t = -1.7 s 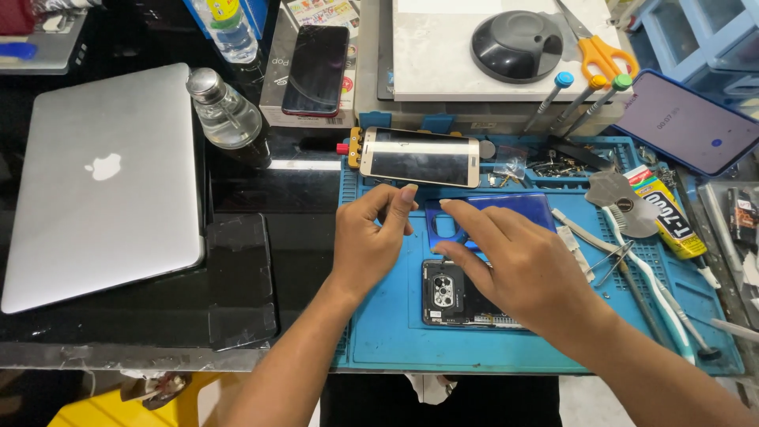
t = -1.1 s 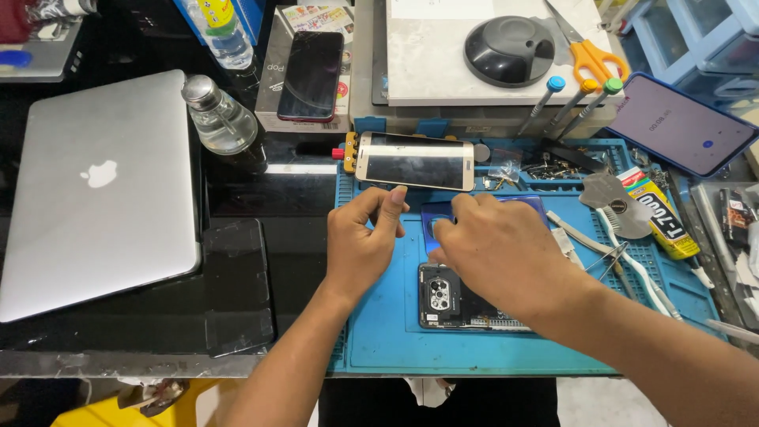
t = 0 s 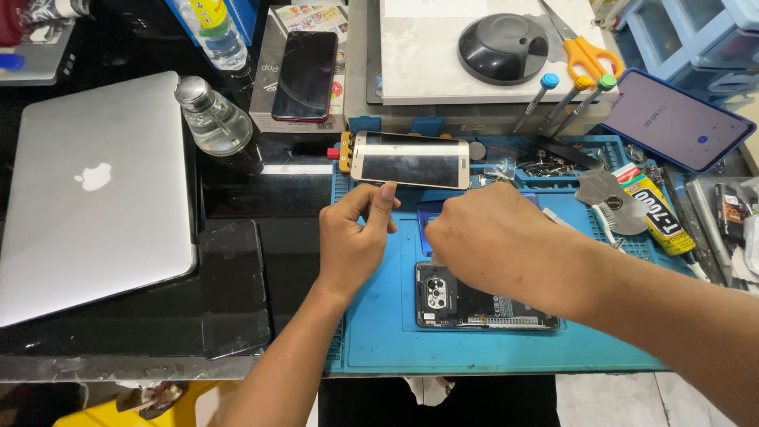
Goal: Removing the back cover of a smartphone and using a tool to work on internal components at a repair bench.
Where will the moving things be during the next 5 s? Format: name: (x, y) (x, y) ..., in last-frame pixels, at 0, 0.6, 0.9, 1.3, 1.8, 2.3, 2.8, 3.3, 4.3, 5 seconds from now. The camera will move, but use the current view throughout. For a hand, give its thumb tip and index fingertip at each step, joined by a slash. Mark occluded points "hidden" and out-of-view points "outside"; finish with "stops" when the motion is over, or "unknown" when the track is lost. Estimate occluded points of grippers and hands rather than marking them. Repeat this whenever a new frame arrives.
left hand: (389, 184)/(399, 212) (390, 185)/(400, 212) (389, 184)/(399, 212) (390, 184)/(400, 212) (390, 184)/(400, 211) (392, 184)/(401, 213) (392, 185)/(402, 212) (414, 196)/(420, 219) (409, 242)/(441, 224) (423, 248)/(445, 234)
right hand: (445, 247)/(470, 248) (435, 242)/(463, 243) (441, 249)/(458, 242) (444, 252)/(458, 245) (441, 258)/(457, 250) (447, 260)/(452, 251) (447, 259)/(458, 250) (442, 259)/(441, 244) (454, 255)/(459, 246) (461, 249)/(455, 243)

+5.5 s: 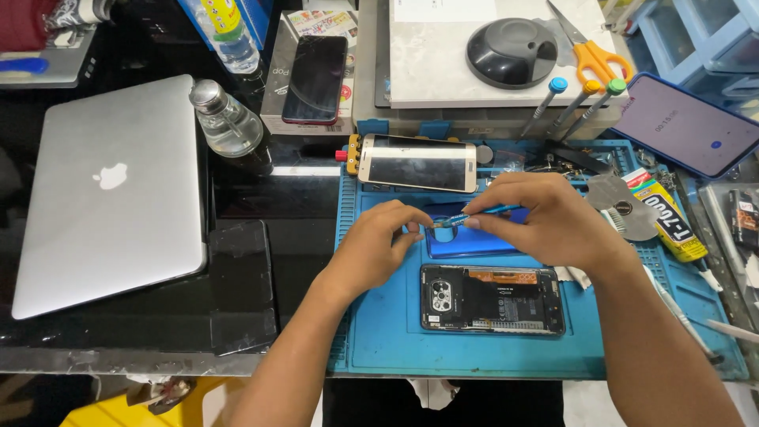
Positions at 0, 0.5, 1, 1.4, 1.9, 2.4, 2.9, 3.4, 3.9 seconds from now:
blue-handled precision scraper tool: (482, 213) (489, 222) (489, 253) (494, 253) (473, 263) hidden hidden hidden hidden
left hand: (417, 236)/(431, 226) (410, 233)/(424, 223) (416, 228)/(424, 220) (418, 228)/(424, 220) (420, 227)/(426, 219) (413, 223)/(423, 212) stops
right hand: (470, 226)/(464, 216) (484, 233)/(477, 223) (473, 264)/(472, 260) (478, 264)/(477, 260) (465, 274)/(466, 273) (436, 271)/(455, 278) (445, 278)/(459, 267) (454, 269)/(475, 270) (455, 268)/(462, 270)

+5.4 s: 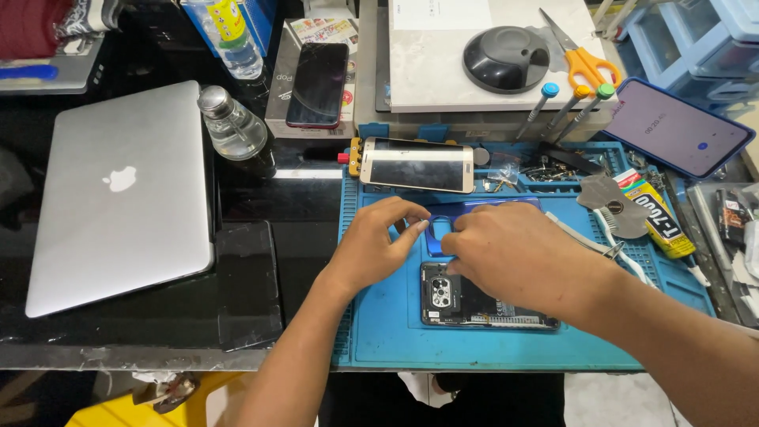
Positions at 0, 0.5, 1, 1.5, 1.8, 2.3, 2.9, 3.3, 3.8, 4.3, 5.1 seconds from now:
blue-handled precision scraper tool: hidden (455, 263) (464, 259) (473, 211) (492, 207) (492, 207) (494, 211) (479, 249) (472, 257) hidden hidden
left hand: (422, 226)/(432, 216) (423, 229)/(433, 218) (427, 232)/(435, 225) (422, 231)/(430, 221) (411, 229)/(416, 227) (415, 232)/(417, 232) (411, 227)/(420, 226) (413, 221)/(418, 223) stops
right hand: (458, 269)/(458, 253) (459, 267)/(461, 258) (471, 264)/(459, 259) (470, 225)/(460, 213) (486, 219)/(478, 207) (487, 220)/(480, 206) (488, 223)/(481, 211) (468, 266)/(463, 257) (459, 272)/(457, 268) (440, 266)/(456, 270) (433, 270)/(455, 267)

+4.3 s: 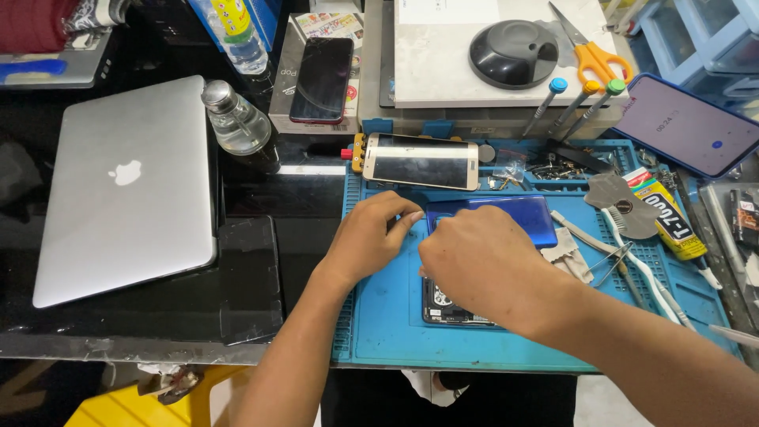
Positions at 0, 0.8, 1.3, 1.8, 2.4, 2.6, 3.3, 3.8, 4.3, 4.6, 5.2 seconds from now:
left hand: (414, 215)/(422, 215) (415, 215)/(421, 215) (414, 215)/(421, 215) (414, 214)/(422, 215) (414, 214)/(422, 215) (414, 215)/(421, 215) (414, 214)/(422, 215) (414, 215)/(422, 214) (414, 214)/(422, 214) (414, 214)/(422, 214) (417, 231)/(435, 215)
right hand: (442, 264)/(458, 269) (434, 268)/(457, 266) (442, 269)/(456, 262) (438, 263)/(461, 255) (441, 274)/(444, 267) (449, 272)/(447, 267) (450, 268)/(451, 266) (450, 269)/(453, 264) (448, 276)/(447, 262) (453, 276)/(451, 267) (469, 246)/(460, 233)

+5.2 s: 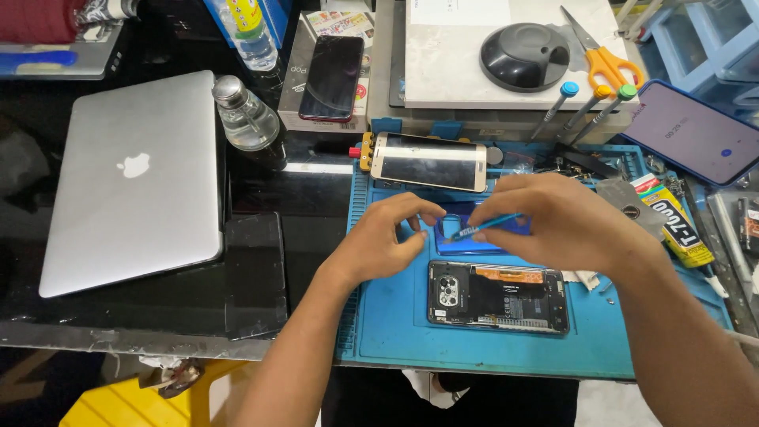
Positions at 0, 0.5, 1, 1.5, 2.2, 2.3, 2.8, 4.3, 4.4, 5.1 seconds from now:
blue-handled precision scraper tool: (487, 224) (512, 270) (502, 274) hidden hidden hidden hidden hidden hidden hidden
left hand: (426, 232)/(444, 217) (423, 216)/(432, 211) (424, 216)/(433, 212) stops
right hand: (479, 248)/(470, 235) (499, 282)/(493, 279) (490, 285)/(488, 279) (470, 276)/(487, 272) (458, 276)/(462, 267) (457, 276)/(462, 268) (448, 270)/(473, 271) stops

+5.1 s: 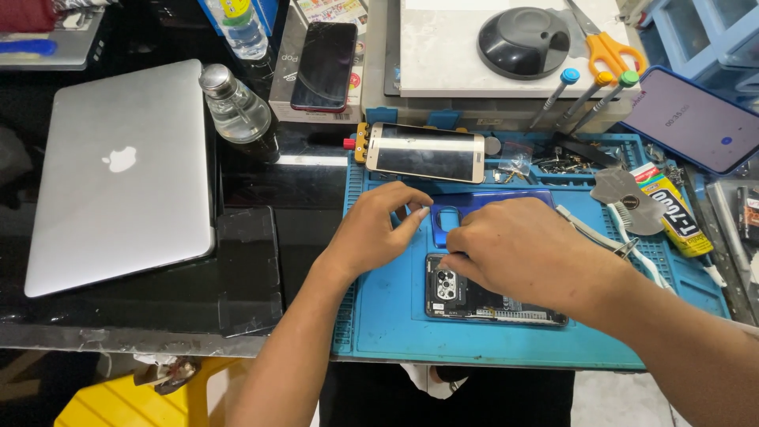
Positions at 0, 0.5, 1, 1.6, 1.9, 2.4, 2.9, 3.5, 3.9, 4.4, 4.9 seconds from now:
right hand: (445, 261)/(474, 262) (444, 263)/(468, 264) (446, 263)/(462, 263) (449, 259)/(463, 273) (450, 262)/(456, 271) (463, 258)/(446, 259) (462, 266)/(463, 261) (449, 259)/(462, 258) (446, 258)/(462, 263) (453, 262)/(458, 258) (482, 265)/(488, 257)

